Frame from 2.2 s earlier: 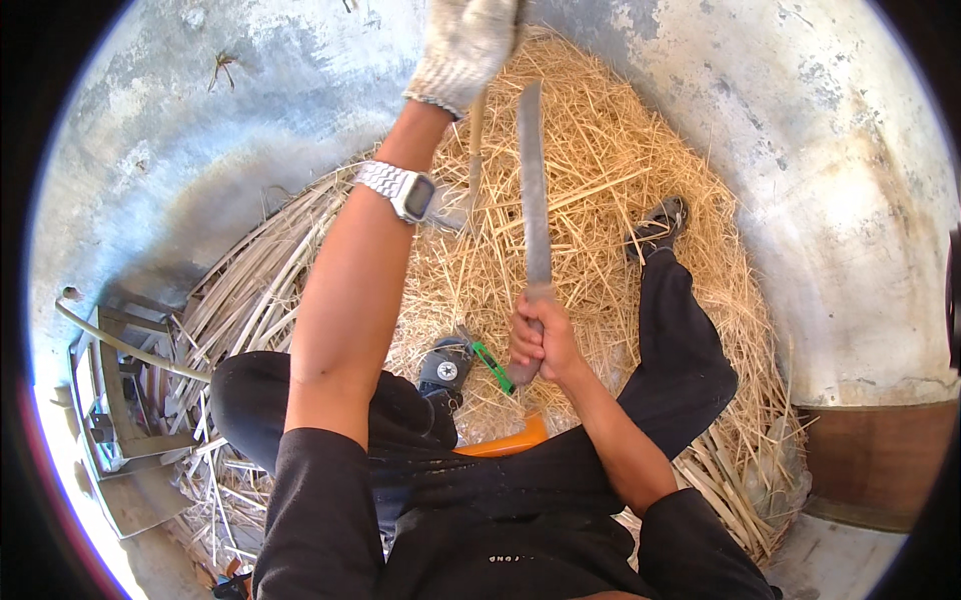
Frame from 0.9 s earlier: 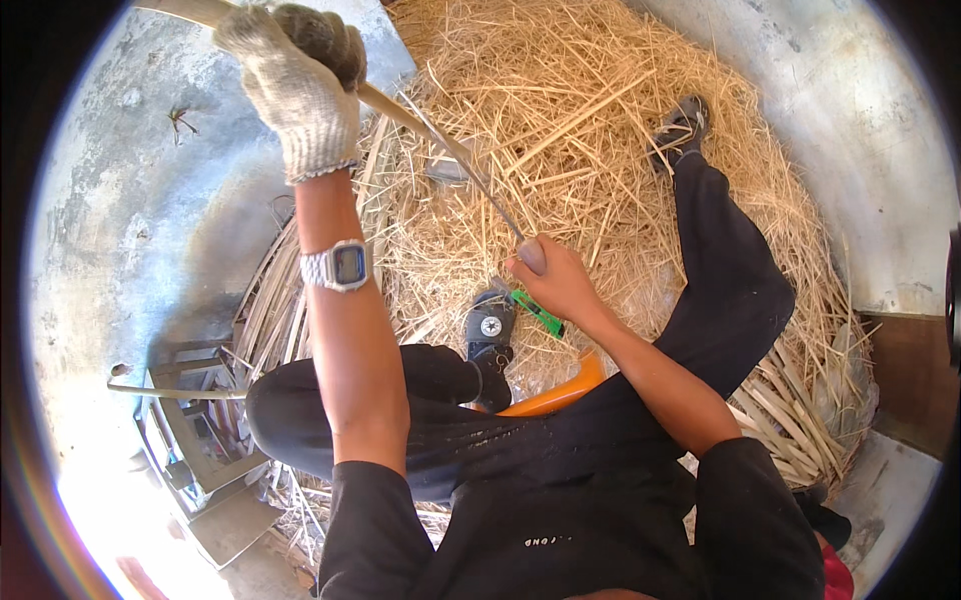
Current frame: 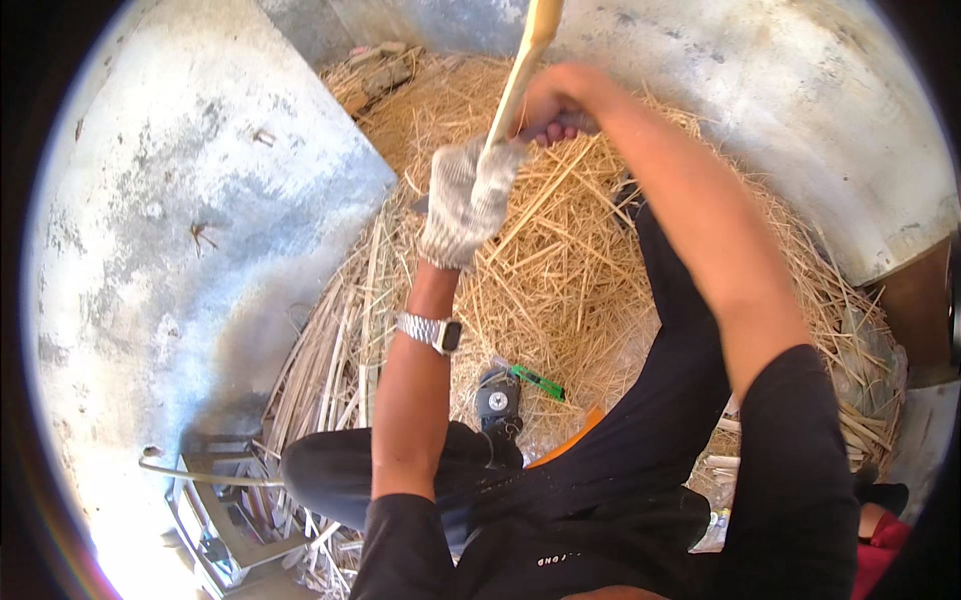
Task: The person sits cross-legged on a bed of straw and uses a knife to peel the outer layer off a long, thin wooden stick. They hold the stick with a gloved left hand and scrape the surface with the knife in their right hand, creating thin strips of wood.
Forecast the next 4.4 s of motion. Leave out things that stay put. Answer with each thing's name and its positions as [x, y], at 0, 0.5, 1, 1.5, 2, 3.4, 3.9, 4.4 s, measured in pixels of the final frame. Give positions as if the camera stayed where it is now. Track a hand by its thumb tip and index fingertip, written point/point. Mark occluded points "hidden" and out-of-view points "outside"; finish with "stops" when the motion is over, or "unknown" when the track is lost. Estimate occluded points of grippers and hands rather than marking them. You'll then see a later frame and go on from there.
long bamboo stick: [505, 123] [257, 222] [287, 229] [293, 228] [319, 231] [368, 249] [416, 242] [417, 231]
machete with wooden handle: [518, 141] [505, 168] [451, 205] [442, 216] [481, 212] [477, 290] [490, 296] [490, 275]
left hand: [505, 149]/[509, 159] [282, 196]/[323, 184] [368, 201]/[338, 182] [335, 194]/[351, 195] [164, 264]/[255, 211] [209, 263]/[300, 264] [238, 263]/[352, 232] [346, 77]/[396, 123]
right hand: [495, 138]/[521, 146] [605, 292]/[560, 302] [568, 320]/[523, 343] [563, 331]/[518, 354] [549, 333]/[520, 337] [508, 357]/[517, 349] [525, 334]/[520, 365] [520, 309]/[522, 346]

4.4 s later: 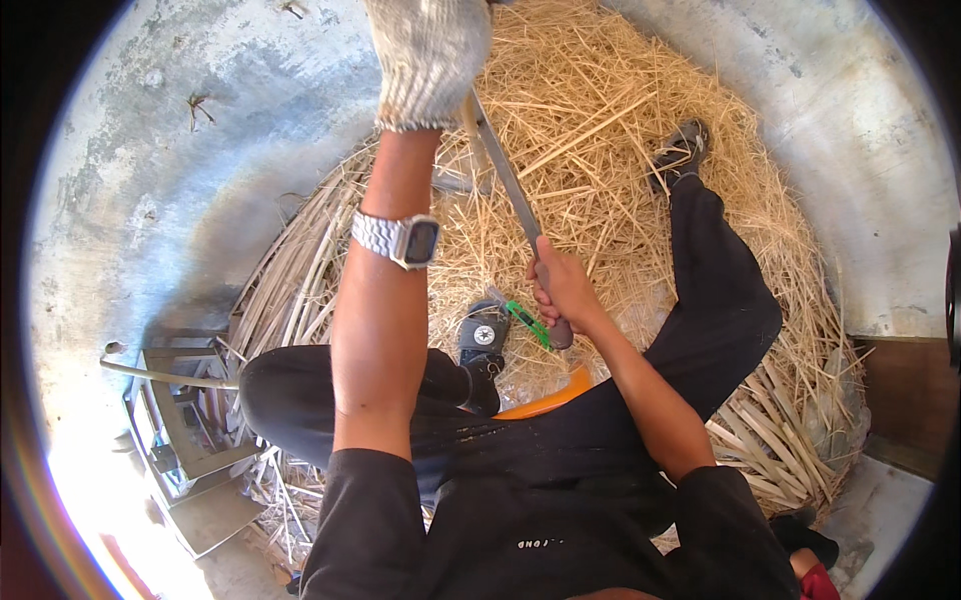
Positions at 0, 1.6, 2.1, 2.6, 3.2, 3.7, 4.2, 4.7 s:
long bamboo stick: [468, 117] [398, 80] [439, 129] [484, 125] [384, 109] [396, 83] [437, 105] [348, 102]
machete with wooden handle: [515, 198] [490, 189] [542, 152] [517, 194] [690, 28] [496, 176] [480, 194] [535, 171]
left hand: outside outside outside outside/[506, 15] outside/[356, 31] outside/[361, 12] outside outside/[303, 32]
right hand: [540, 242]/[531, 283] [504, 251]/[530, 265] [558, 192]/[588, 197] [534, 253]/[515, 265] [590, 115]/[589, 136] [511, 261]/[522, 272] [467, 267]/[480, 274] [503, 259]/[513, 268]

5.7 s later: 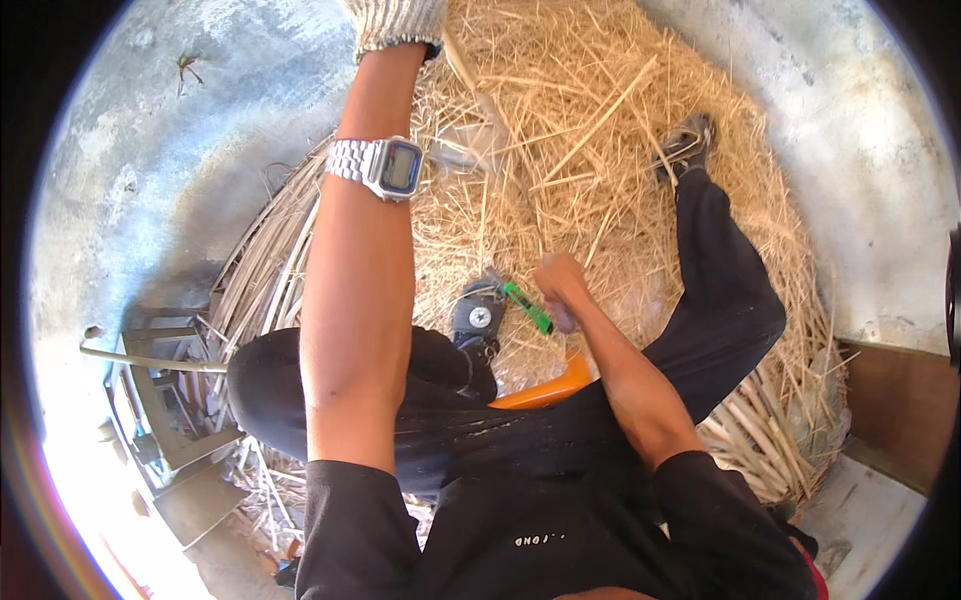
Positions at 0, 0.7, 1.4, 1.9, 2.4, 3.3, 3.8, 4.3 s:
long bamboo stick: [455, 54] [423, 77] [396, 64] [402, 65] [409, 101] [413, 74] [338, 58] [418, 101]
machete with wooden handle: [526, 210] [484, 180] [468, 159] [487, 156] [475, 185] [507, 199] [479, 176] [484, 166]
right hand: [531, 267]/[538, 269] [504, 253]/[510, 257] [489, 248]/[498, 254] [501, 233]/[517, 235] [486, 251]/[488, 258] [495, 262]/[498, 270] [509, 236]/[515, 231] [499, 219]/[508, 218]

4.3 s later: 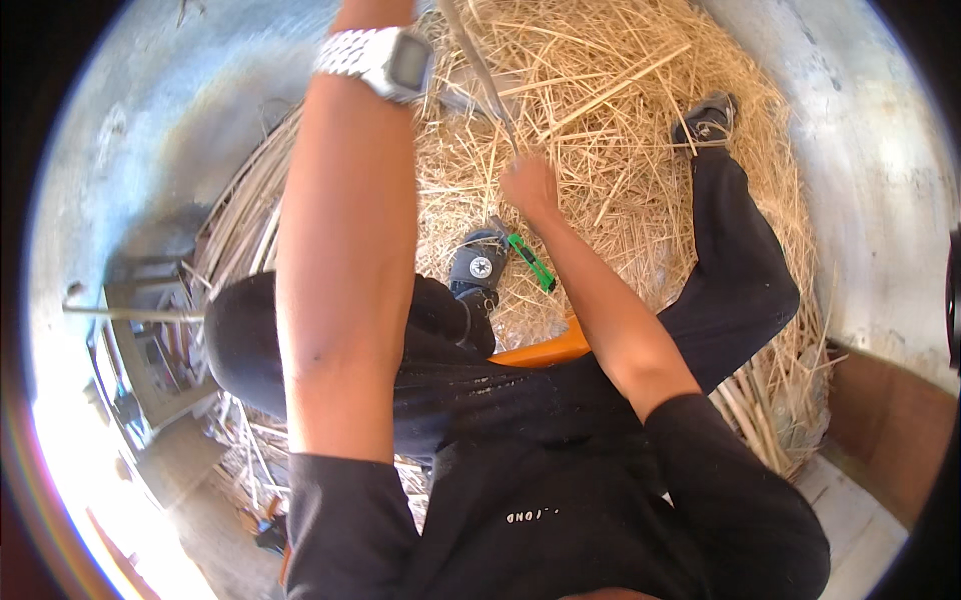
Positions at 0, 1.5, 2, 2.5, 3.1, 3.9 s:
long bamboo stick: [451, 18] outside outside outside outside [418, 12]
machete with wooden handle: [499, 108] [504, 119] [504, 129] [544, 61] [483, 129] [462, 136]
right hand: [510, 164]/[519, 164] [508, 169]/[513, 173] [489, 169]/[488, 179] [532, 123]/[543, 137] [489, 194]/[495, 205] [471, 180]/[473, 181]

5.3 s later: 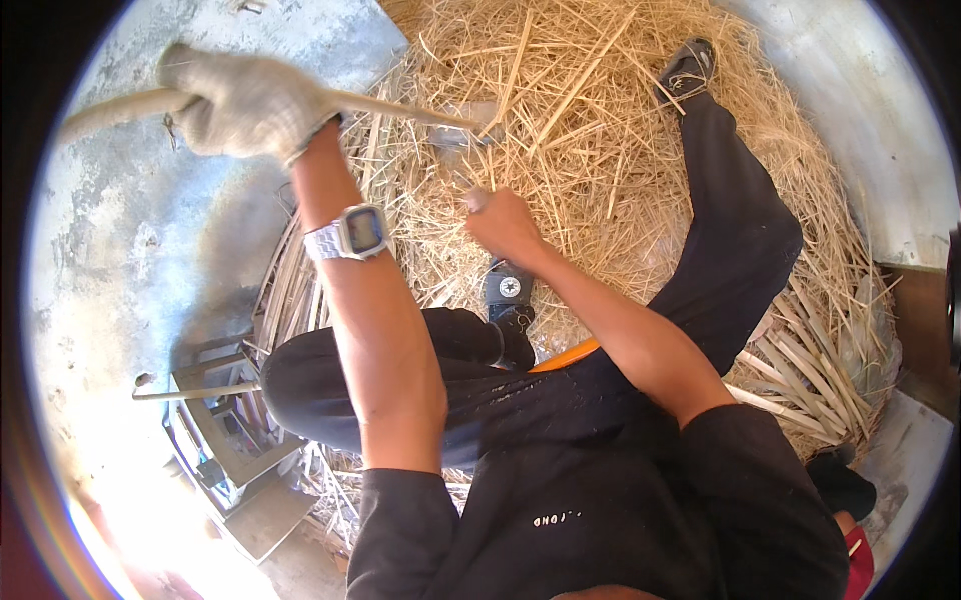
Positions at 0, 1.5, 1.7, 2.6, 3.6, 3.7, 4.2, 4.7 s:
long bamboo stick: [345, 100] [318, 101] [310, 93] [352, 83] [338, 81] [333, 78] [356, 53] [372, 38]
machete with wooden handle: [455, 168] [454, 174] [451, 116] [497, 166] [450, 159] [480, 143] [479, 143] [455, 110]
left hand: [182, 59]/[213, 70] [178, 82]/[202, 76] [176, 73]/[203, 74] [212, 20]/[235, 23] [244, 6]/[255, 48] [230, 9]/[244, 49] outside outside/[331, 2]
right hand: [469, 205]/[480, 211] [473, 205]/[479, 212] [474, 172]/[485, 184] [501, 213]/[508, 214] [475, 211]/[482, 217] [493, 216]/[500, 222] [494, 219]/[499, 222] [473, 190]/[478, 192]

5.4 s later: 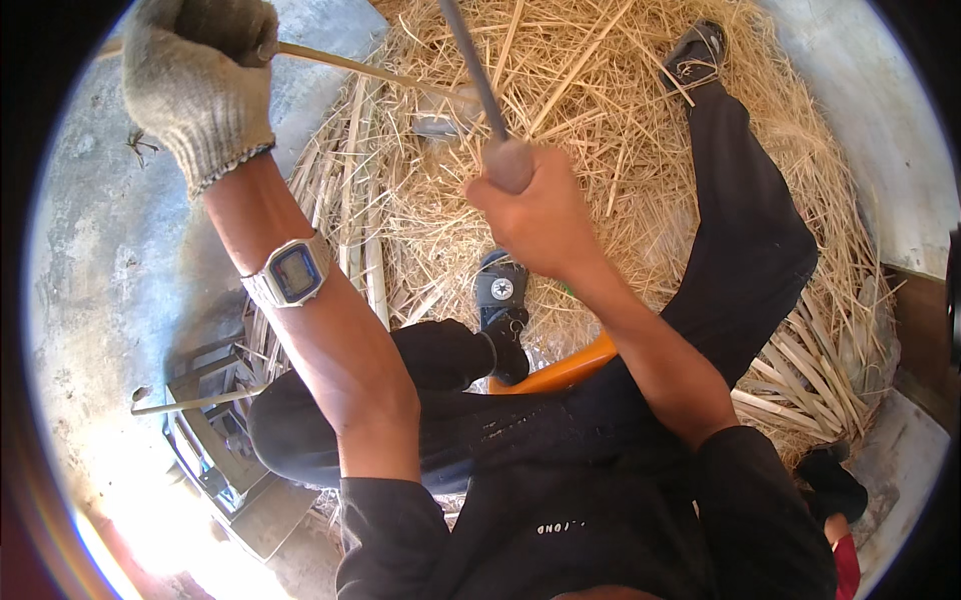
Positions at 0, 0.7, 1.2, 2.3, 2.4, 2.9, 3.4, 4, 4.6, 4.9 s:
long bamboo stick: [291, 49] [289, 79] [272, 76] [325, 67] [371, 55] [374, 21] [337, 24] [322, 12] [320, 13] [320, 22]
machete with wooden handle: [479, 78] [450, 83] [420, 98] [443, 97] [460, 120] [502, 137] [497, 136] [497, 120] [476, 104] [497, 129]
left hand: outside/[179, 40] [178, 16]/[174, 82] [169, 15]/[161, 76] [161, 8]/[208, 15] unknown
right hand: [470, 195]/[486, 197] [444, 189]/[481, 172] [451, 175]/[479, 197] [465, 167]/[476, 195] [455, 174]/[476, 199] [483, 173]/[496, 195] [495, 161]/[501, 183] [502, 150]/[512, 167] [493, 153]/[498, 170] [500, 155]/[506, 179]

